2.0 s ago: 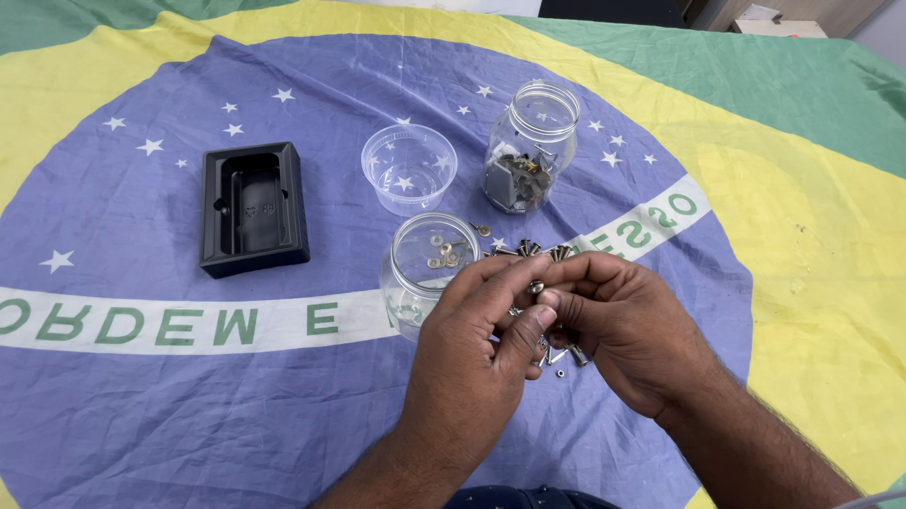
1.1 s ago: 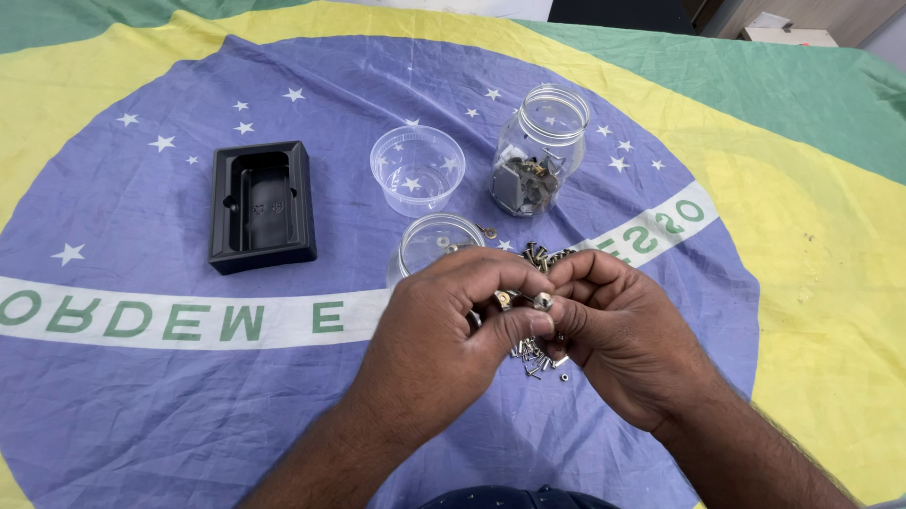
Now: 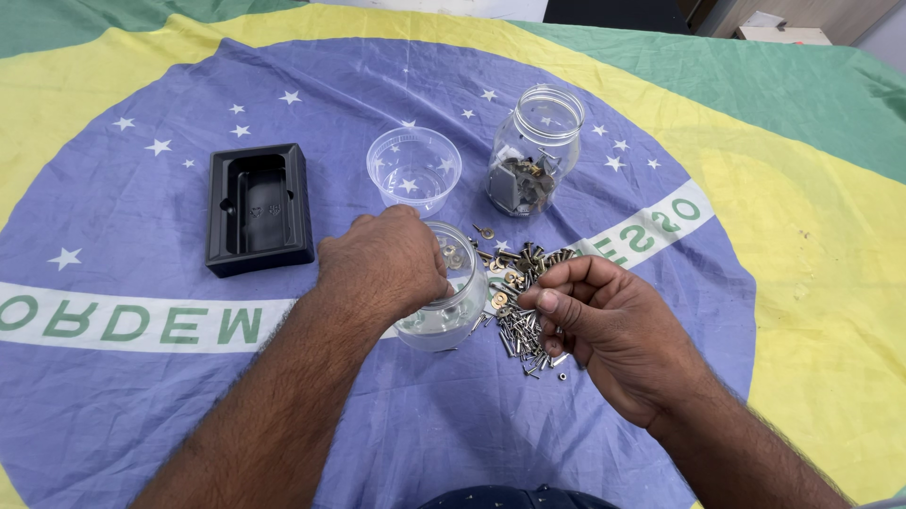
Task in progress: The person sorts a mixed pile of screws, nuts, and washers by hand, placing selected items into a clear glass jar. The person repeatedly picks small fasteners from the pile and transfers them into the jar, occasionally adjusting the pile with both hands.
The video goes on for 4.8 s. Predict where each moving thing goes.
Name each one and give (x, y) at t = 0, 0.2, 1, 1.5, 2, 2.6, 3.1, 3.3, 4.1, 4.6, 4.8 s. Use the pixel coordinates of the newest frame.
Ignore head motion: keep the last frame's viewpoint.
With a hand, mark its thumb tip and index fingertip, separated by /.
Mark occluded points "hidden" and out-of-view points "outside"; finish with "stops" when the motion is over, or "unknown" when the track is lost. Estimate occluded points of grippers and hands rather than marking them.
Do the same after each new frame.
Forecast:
left hand: (456, 305)/(439, 292) (459, 300)/(438, 284) (536, 281)/(539, 253) (542, 279)/(529, 266) (453, 248)/(443, 231) (445, 280)/(427, 280) (447, 285)/(427, 261) (447, 285)/(427, 258) (448, 282)/(432, 255) (448, 269)/(435, 253) (453, 248)/(444, 240)
right hand: (552, 291)/(548, 284) (551, 292)/(547, 284) (562, 258)/(546, 244) (566, 246)/(558, 238) (604, 269)/(602, 258) (586, 311)/(575, 272) (580, 314)/(574, 295) (579, 310)/(577, 303) (583, 315)/(562, 299) (580, 271)/(575, 264) (598, 236)/(585, 234)

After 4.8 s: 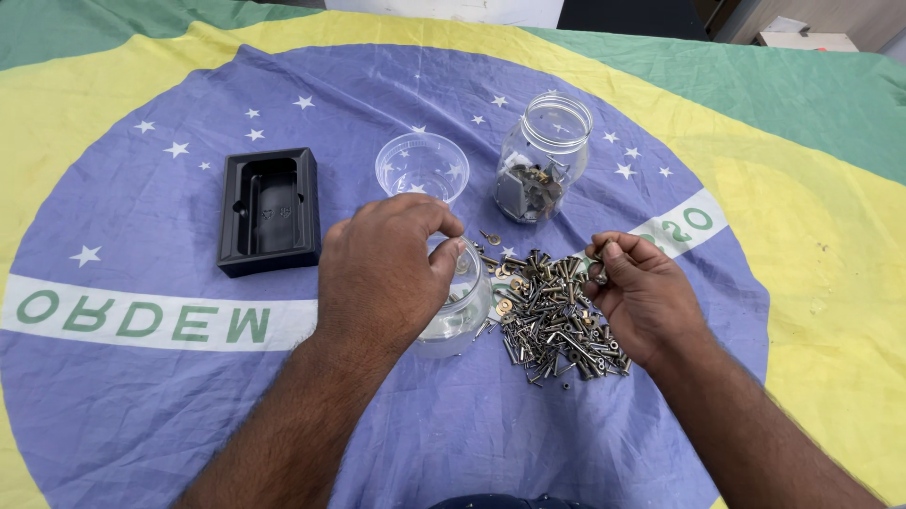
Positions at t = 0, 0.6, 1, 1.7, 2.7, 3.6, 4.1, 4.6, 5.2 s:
brass-toned screw: (599, 271) (535, 243) hidden hidden hidden (501, 249) (497, 250) (457, 249) hidden
left hand: (462, 249)/(453, 242) (524, 269)/(533, 231) (508, 265)/(509, 260) (434, 310)/(414, 292) (514, 281)/(508, 255) (492, 271)/(485, 257) (477, 267)/(479, 255) (447, 253)/(445, 245) (432, 298)/(436, 301)
right hand: (609, 241)/(595, 239) (546, 242)/(525, 231) (530, 253)/(496, 232) (525, 255)/(502, 252) (509, 273)/(563, 174) (517, 264)/(510, 244) (519, 260)/(511, 244) (537, 255)/(520, 255) (595, 279)/(582, 280)

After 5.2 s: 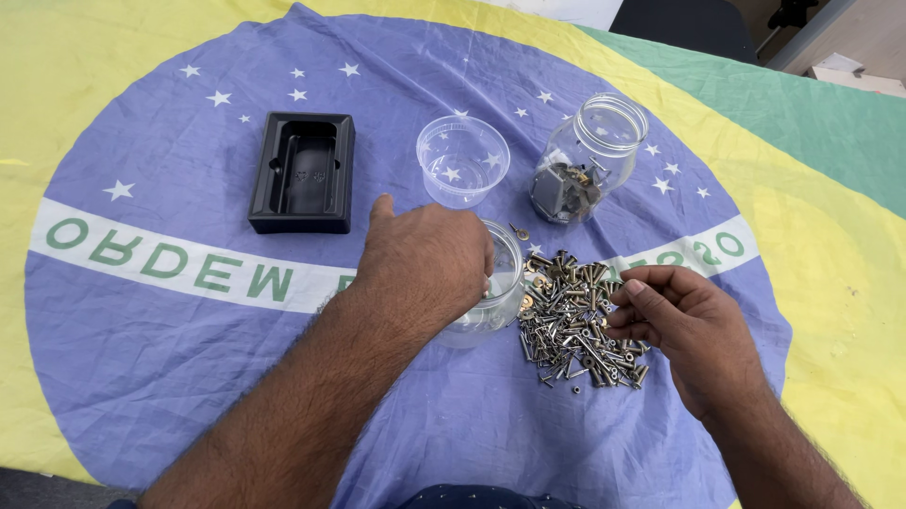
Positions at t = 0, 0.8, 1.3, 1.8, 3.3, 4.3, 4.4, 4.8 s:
small bunch of metal screws: hidden hidden hidden hidden (632, 241) (666, 241) (666, 239) (632, 261)
left hand: (475, 280)/(478, 283) (485, 284)/(488, 269) (489, 256)/(497, 260) (476, 251)/(497, 259) (499, 238)/(516, 249) (621, 239)/(620, 232) (615, 240)/(609, 213) (594, 277)/(589, 240)
right hand: (639, 285)/(623, 285) (640, 286)/(630, 281) (651, 277)/(646, 257) (593, 277)/(579, 251) (647, 235)/(637, 222) (625, 241)/(661, 208) (620, 236)/(651, 212) (580, 265)/(603, 237)

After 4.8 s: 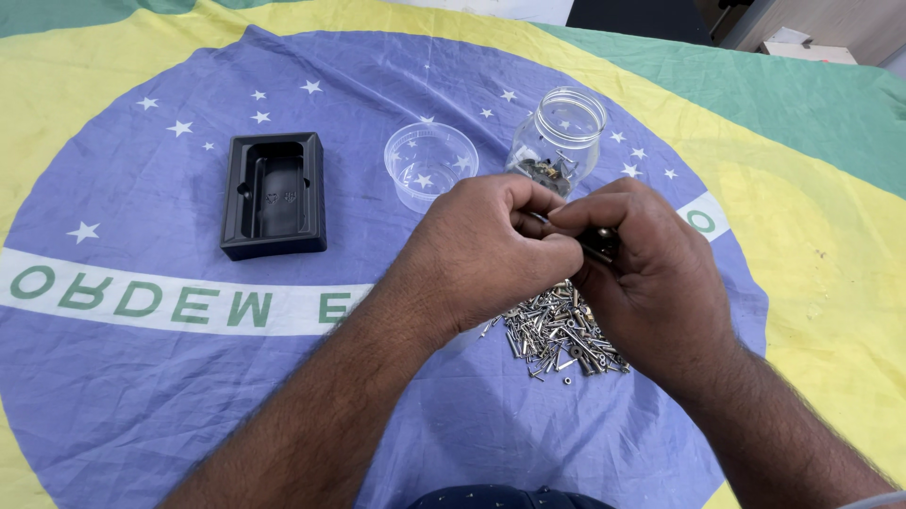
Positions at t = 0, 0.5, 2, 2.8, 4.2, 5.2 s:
small bunch of metal screws: (600, 242) (593, 245) hidden (563, 267) (558, 248) hidden
left hand: (565, 261)/(559, 226) (543, 242)/(550, 237) (455, 283)/(452, 273) (461, 280)/(471, 271) (546, 240)/(548, 230) (473, 255)/(472, 252)
right hand: (552, 252)/(570, 221) (572, 241)/(575, 212) (571, 249)/(567, 240) (577, 240)/(566, 240) (573, 227)/(556, 224) (563, 233)/(543, 228)

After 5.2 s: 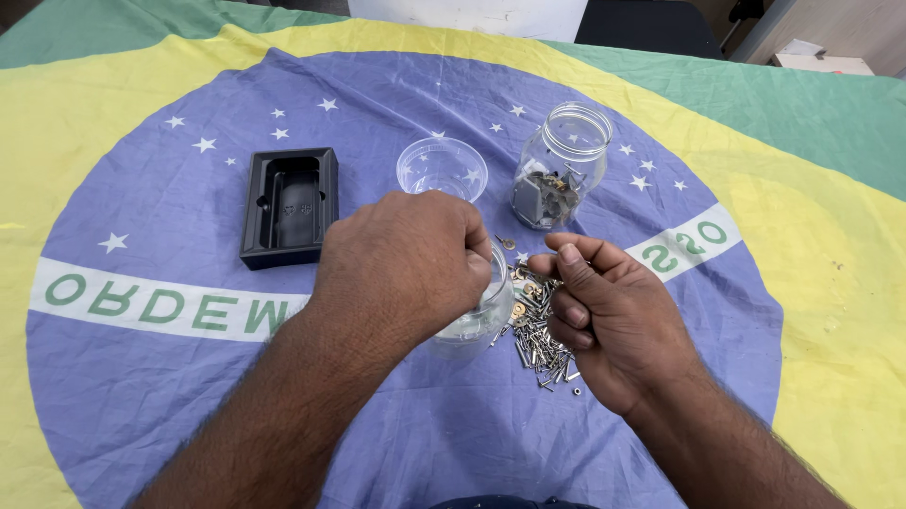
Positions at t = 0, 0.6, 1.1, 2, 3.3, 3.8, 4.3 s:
round-head metal screw: hidden hidden hidden (460, 501) (524, 434) (530, 357) (531, 303)
left hand: (479, 270)/(478, 266) (395, 253)/(401, 241) (397, 477)/(415, 449) (422, 498)/(432, 486) (514, 436)/(516, 426) (546, 356)/(536, 353) (521, 307)/(546, 290)
right hand: (567, 248)/(548, 243) (566, 261)/(554, 267) (570, 268)/(556, 273) (577, 271)/(565, 277) (581, 279)/(571, 285) (556, 295)/(541, 305) (559, 275)/(538, 287)

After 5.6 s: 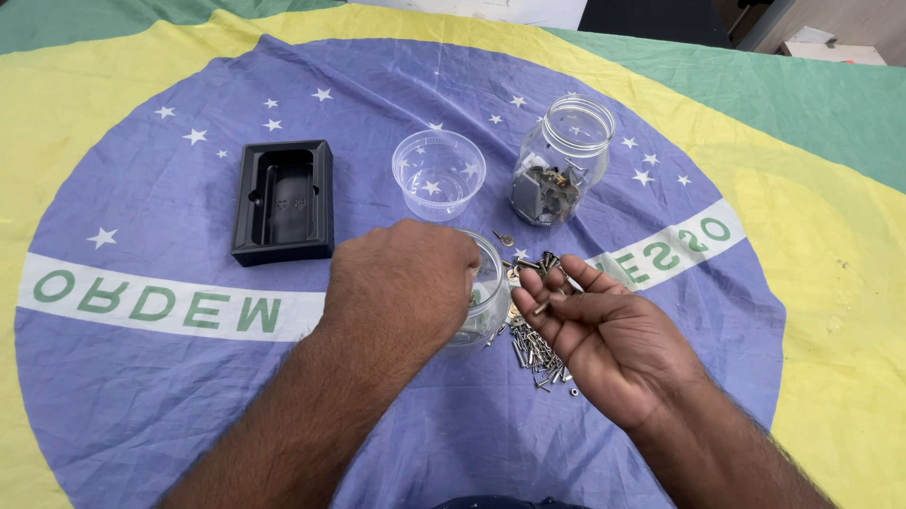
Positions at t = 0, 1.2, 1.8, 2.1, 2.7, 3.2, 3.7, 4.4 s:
small bunch of metal screws: (552, 296) hidden (549, 264) (549, 262) (545, 276) (543, 272) (535, 257) (563, 276)
left hand: (465, 273)/(459, 278) (547, 287)/(541, 276) (537, 266)/(546, 259) (537, 268)/(543, 260) (531, 285)/(541, 273) (527, 275)/(538, 265) (544, 272)/(541, 251) (492, 290)/(464, 287)
right hand: (563, 295)/(557, 263) (560, 251)/(546, 261) (572, 241)/(560, 247) (576, 245)/(564, 249) (561, 247)/(552, 254) (558, 241)/(551, 259) (560, 243)/(544, 261) (558, 277)/(563, 250)

